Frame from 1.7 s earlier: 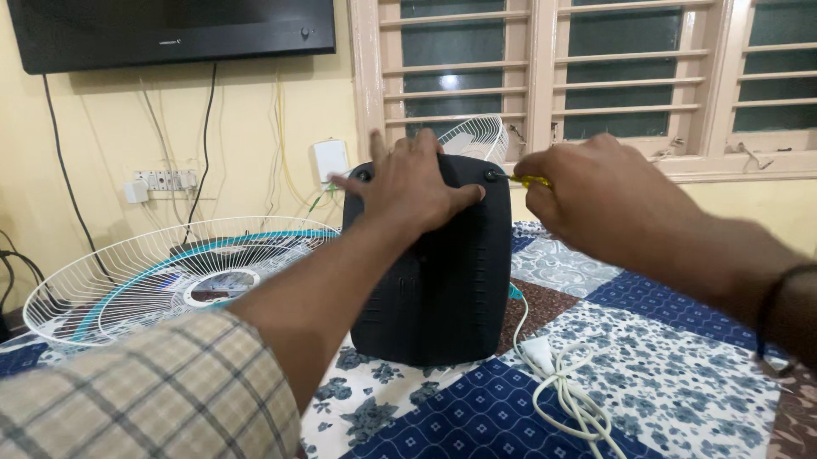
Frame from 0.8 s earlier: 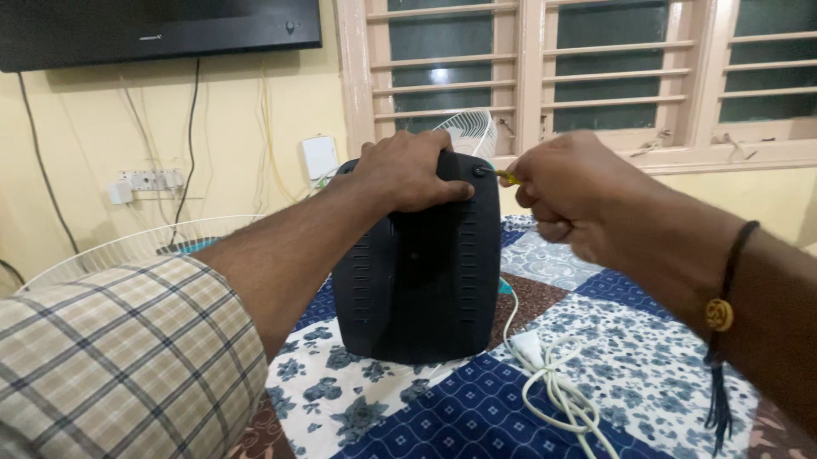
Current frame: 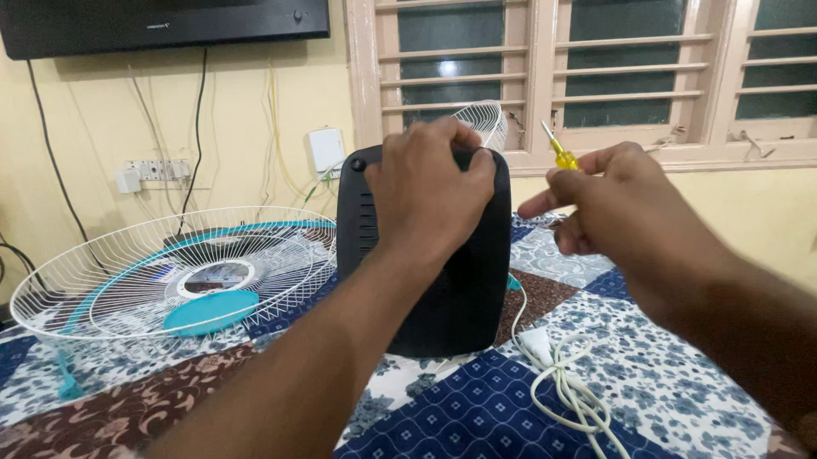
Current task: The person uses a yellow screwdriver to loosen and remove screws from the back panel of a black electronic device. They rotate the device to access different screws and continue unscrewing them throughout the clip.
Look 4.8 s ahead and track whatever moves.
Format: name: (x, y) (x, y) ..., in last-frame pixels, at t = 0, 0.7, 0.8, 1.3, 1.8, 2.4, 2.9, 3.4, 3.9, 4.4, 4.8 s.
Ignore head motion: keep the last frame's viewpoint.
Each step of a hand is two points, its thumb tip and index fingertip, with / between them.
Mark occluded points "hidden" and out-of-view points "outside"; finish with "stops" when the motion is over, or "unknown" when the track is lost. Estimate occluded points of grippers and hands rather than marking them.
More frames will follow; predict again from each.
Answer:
yellow screwdriver: (564, 158) (535, 179) (538, 177) (527, 166) (515, 168) (531, 194) (551, 168) (541, 171) (532, 163) (528, 166) (525, 168)
left hand: (479, 164)/(469, 152) (482, 193)/(461, 158) (483, 194)/(459, 162) (486, 198)/(462, 166) (496, 190)/(472, 165) (487, 188)/(459, 162) (484, 186)/(459, 165) (484, 186)/(457, 165) (485, 186)/(459, 164) (491, 186)/(465, 162) (492, 189)/(466, 170)
right hand: (554, 168)/(558, 180) (536, 189)/(524, 167) (545, 194)/(534, 171) (572, 167)/(533, 153) (528, 164)/(534, 174) (559, 188)/(527, 201) (549, 177)/(535, 156) (560, 179)/(537, 159) (547, 171)/(530, 154) (533, 172)/(533, 177) (540, 152)/(531, 166)

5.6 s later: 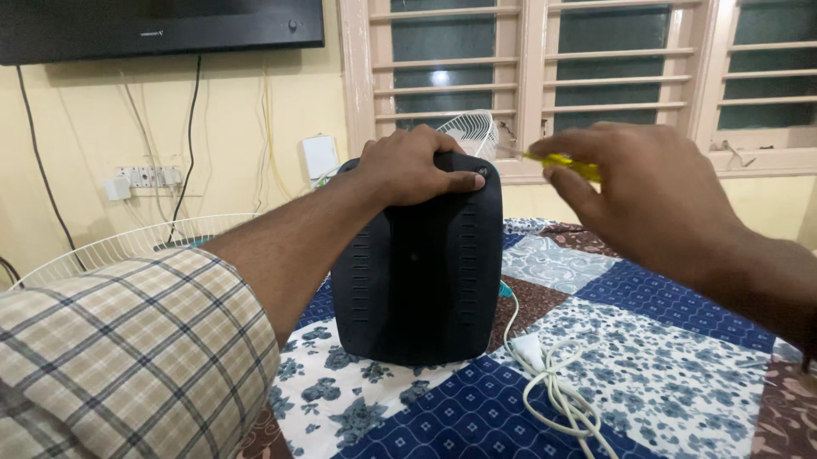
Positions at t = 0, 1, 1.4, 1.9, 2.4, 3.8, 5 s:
yellow screwdriver: (555, 161) (542, 175) (524, 169) (507, 165) (514, 178) (639, 286) (610, 315)
left hand: (484, 186)/(457, 160) (478, 204)/(464, 160) (482, 198)/(465, 161) (481, 200)/(468, 162) (479, 196)/(464, 162) (426, 227)/(424, 212) (554, 313)/(542, 279)
right hand: (554, 170)/(544, 156) (550, 185)/(537, 167) (531, 181)/(524, 165) (523, 159)/(519, 156) (529, 175)/(517, 189) (604, 260)/(592, 283) (576, 305)/(588, 291)

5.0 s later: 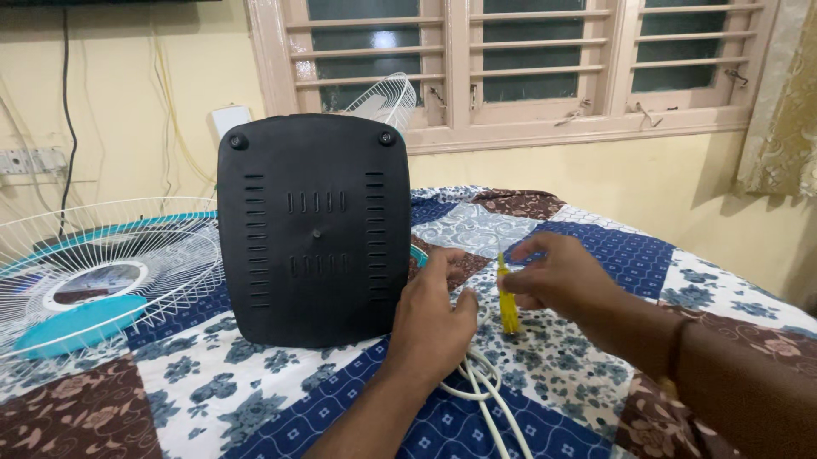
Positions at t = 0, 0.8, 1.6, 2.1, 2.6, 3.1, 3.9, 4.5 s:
yellow screwdriver: (506, 293) (506, 321) stops
table fan with black base: (315, 232) (315, 232) (315, 232) (315, 232) (315, 232) (338, 233) (361, 229) (362, 231)
left hand: (472, 291)/(461, 257) (484, 293)/(481, 259) (506, 267)/(508, 240) (397, 240)/(408, 214) (274, 232)/(224, 212) (279, 283)/(297, 274) (307, 282)/(321, 276) (311, 287)/(317, 288)
right hand: (496, 280)/(510, 265) (613, 277)/(615, 281) (618, 309)/(616, 300) (540, 235)/(545, 267) (446, 261)/(440, 267) (410, 255)/(404, 265) (379, 275)/(383, 281) (389, 270)/(384, 266)

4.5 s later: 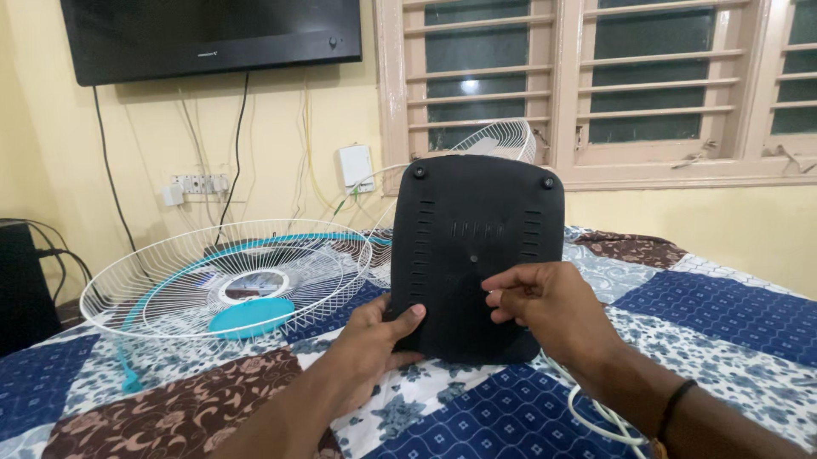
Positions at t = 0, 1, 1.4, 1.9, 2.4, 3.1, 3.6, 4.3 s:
table fan with black base: (475, 258) (499, 227) (501, 223) (508, 224) (512, 225) (508, 228) (488, 249) (481, 262)
small silver screw: hidden hidden hidden (441, 297) (439, 298) (434, 300) (415, 324) (409, 341)
left hand: (420, 304)/(419, 307) (424, 260)/(446, 283) (426, 257)/(446, 276) (432, 256)/(445, 281) (434, 256)/(446, 278) (430, 259)/(444, 279) (412, 282)/(429, 292) (398, 207)/(375, 191)
right hand: (494, 295)/(487, 292) (474, 299)/(473, 300) (453, 290)/(457, 291) (447, 299)/(450, 296) (441, 296)/(448, 295) (438, 296)/(450, 303) (484, 297)/(484, 288) (545, 281)/(548, 282)

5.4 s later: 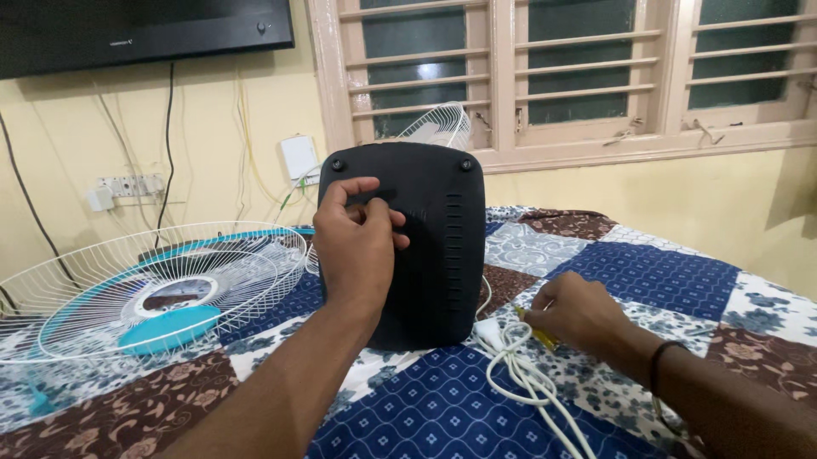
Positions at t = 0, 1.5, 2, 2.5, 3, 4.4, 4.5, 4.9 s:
yellow screwdriver: (536, 329) (407, 204) (378, 257) (416, 234) (386, 281) (372, 335) stops
left hand: (379, 201)/(379, 185) (278, 210)/(287, 198) (356, 209)/(373, 228) (308, 268)/(322, 276) (330, 286)/(352, 297) stops
right hand: (525, 318)/(538, 326) (419, 223)/(422, 206) (379, 289)/(401, 258) (433, 252)/(432, 261) (407, 283)/(408, 281) (375, 351)/(382, 336) (380, 355)/(387, 344) (381, 353)/(387, 345)

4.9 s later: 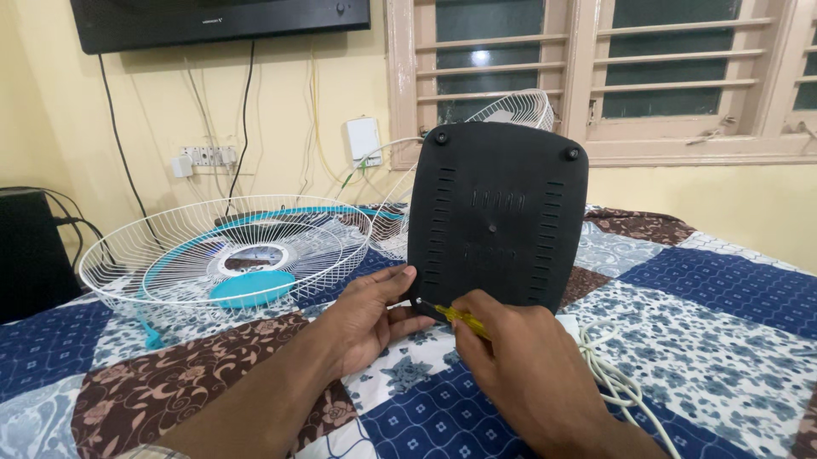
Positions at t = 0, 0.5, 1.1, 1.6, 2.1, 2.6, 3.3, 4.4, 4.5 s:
yellow screwdriver: (460, 317) (458, 316) (458, 313) (459, 316) (442, 309) (441, 311) (463, 330) stops
right hand: (462, 335)/(465, 329) (454, 332)/(454, 322) (451, 322)/(461, 313) (461, 325)/(466, 326) (449, 306)/(453, 291) (454, 333)/(468, 346) (469, 319)/(447, 339) (460, 347)/(453, 322) (455, 347)/(450, 317)

